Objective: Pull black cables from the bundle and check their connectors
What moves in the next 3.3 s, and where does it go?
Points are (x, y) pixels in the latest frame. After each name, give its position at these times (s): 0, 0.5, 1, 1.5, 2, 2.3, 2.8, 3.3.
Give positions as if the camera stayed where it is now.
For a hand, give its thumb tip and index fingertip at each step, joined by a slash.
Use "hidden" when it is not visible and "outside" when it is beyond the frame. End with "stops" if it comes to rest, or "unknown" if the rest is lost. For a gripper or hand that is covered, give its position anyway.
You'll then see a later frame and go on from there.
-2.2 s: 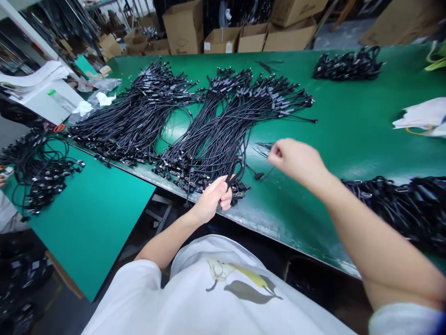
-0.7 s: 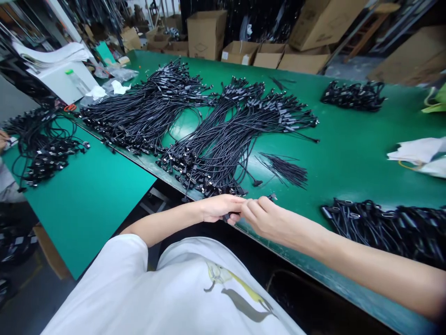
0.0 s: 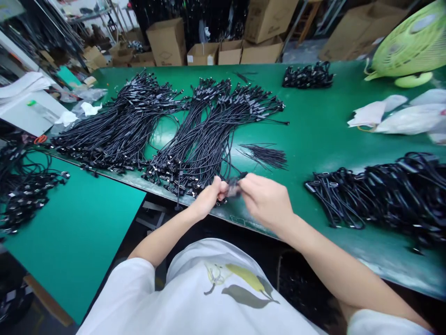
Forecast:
black cable with connectors: (233, 187) (236, 183) (231, 177) (249, 200) (259, 187) (269, 197) hidden hidden
left hand: (220, 173)/(241, 196) (235, 191)/(239, 182) (236, 182)/(236, 185) (252, 191)/(255, 198) (259, 194)/(257, 199) (264, 203)/(261, 214) (221, 194)/(224, 189) (175, 196)/(180, 192)
right hand: (241, 185)/(243, 193) (237, 189)/(241, 200) (251, 183)/(254, 184) (267, 186)/(253, 181) (262, 188)/(261, 168) (269, 188)/(259, 181) unknown

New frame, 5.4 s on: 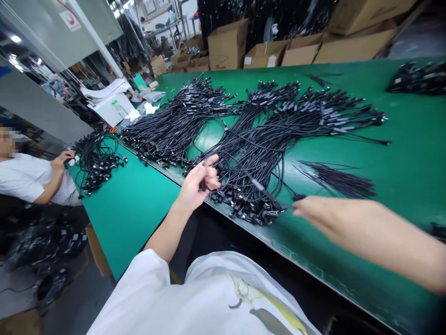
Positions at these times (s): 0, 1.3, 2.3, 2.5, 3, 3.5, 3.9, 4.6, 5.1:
black cable with connectors: (240, 170) (282, 215) (290, 236) (301, 241) (291, 208) (298, 210) (322, 208) (292, 243) (274, 263)
thin black twist tie: hidden hidden hidden hidden (338, 191) (327, 206) (315, 222) hidden hidden
left hand: (207, 165)/(217, 160) (282, 216)/(281, 227) (295, 242)/(284, 247) (294, 238)/(282, 244) (290, 213)/(280, 223) (297, 215)/(294, 219) (326, 214)/(317, 222) (280, 254)/(302, 263) (268, 273)/(279, 259)
right hand: (303, 210)/(302, 214) (303, 169)/(286, 179) (295, 245)/(298, 252) (315, 224)/(309, 230) (345, 197)/(346, 198) (329, 207)/(330, 214) (313, 224)/(317, 231) (294, 266)/(279, 259) (265, 271)/(277, 278)

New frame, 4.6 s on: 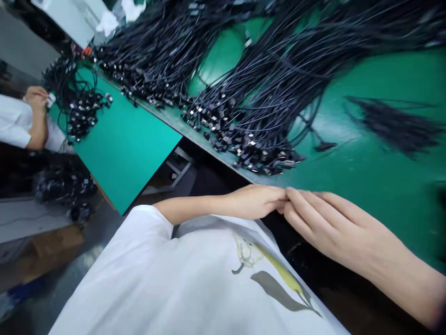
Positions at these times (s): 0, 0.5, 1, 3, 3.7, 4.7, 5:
black cable with connectors: (300, 190) (271, 207) (286, 186) outside hidden hidden hidden
left hand: (283, 200)/(305, 209) (262, 215)/(275, 203) (277, 184)/(301, 190) (400, 236)/(426, 223) (275, 54)/(282, 38) outside (286, 32)/(282, 48)
right hand: (299, 212)/(281, 205) (262, 214)/(271, 219) (284, 186)/(278, 195) outside outside unknown

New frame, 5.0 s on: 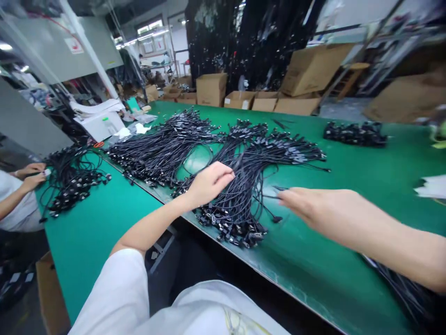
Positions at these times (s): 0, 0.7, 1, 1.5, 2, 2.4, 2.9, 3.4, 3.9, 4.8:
black cable with connectors: (254, 186) (269, 168) (274, 168) (261, 170) (272, 196) (275, 213) (282, 240) (290, 232) (272, 254) (275, 224)
left hand: (232, 174)/(232, 178) (215, 167)/(227, 161) (222, 164)/(235, 162) (204, 158)/(218, 151) (271, 207)/(268, 219) (257, 204)/(260, 218) (285, 235)/(282, 248) (284, 235)/(280, 247) (271, 252)/(266, 263) (272, 227)/(266, 239)

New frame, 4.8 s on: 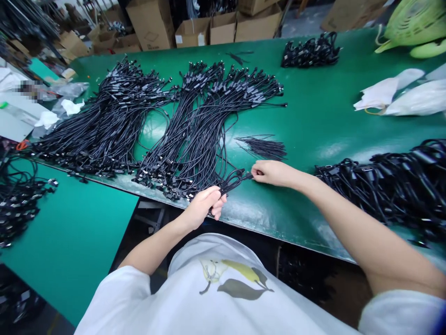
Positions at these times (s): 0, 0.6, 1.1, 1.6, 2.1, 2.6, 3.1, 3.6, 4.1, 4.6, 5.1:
black cable with connectors: (229, 184) (235, 185) (227, 193) (223, 198) (222, 194) (217, 174) (221, 186) (231, 191) (239, 249) (221, 238) (264, 212)
thin black twist tie: (249, 174) (231, 196) hidden hidden hidden hidden hidden hidden hidden hidden hidden
left hand: (225, 190)/(224, 200) (231, 191)/(235, 178) (228, 198)/(230, 182) (229, 198)/(232, 183) (226, 196)/(226, 180) (216, 173)/(229, 178) (214, 180)/(231, 199) (234, 208)/(229, 182) (235, 262)/(244, 242) (224, 257)/(221, 231) (220, 254)/(230, 249)
right hand: (255, 176)/(257, 178) (234, 199)/(232, 200) (235, 206)/(225, 198) (235, 201)/(232, 200) (232, 203)/(229, 202) (218, 181)/(225, 187) (225, 187)/(230, 193) (232, 196)/(237, 206) unknown

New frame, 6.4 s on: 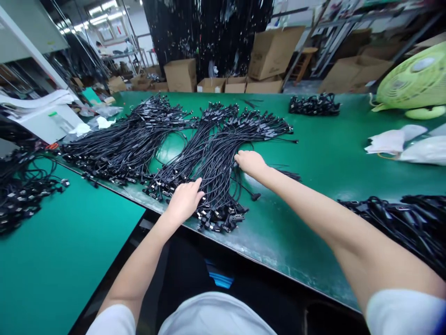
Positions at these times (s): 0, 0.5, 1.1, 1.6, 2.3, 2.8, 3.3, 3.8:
black cable with connectors: (232, 165) (241, 151) (239, 140) (216, 159) (227, 191) (230, 193) (246, 217) (255, 227)
left hand: (202, 192)/(201, 179) (213, 172)/(220, 176) (189, 188)/(190, 197) (135, 183)/(147, 184) (181, 195)/(189, 179) (188, 187)/(202, 180) (238, 229)/(243, 241) (238, 227)/(249, 240)
right hand: (240, 160)/(237, 162) (267, 130)/(260, 134) (288, 77)/(277, 82) (285, 122)/(290, 125) (296, 236)/(279, 223) (279, 239)/(271, 231) (261, 216)/(251, 220) (283, 203)/(264, 211)

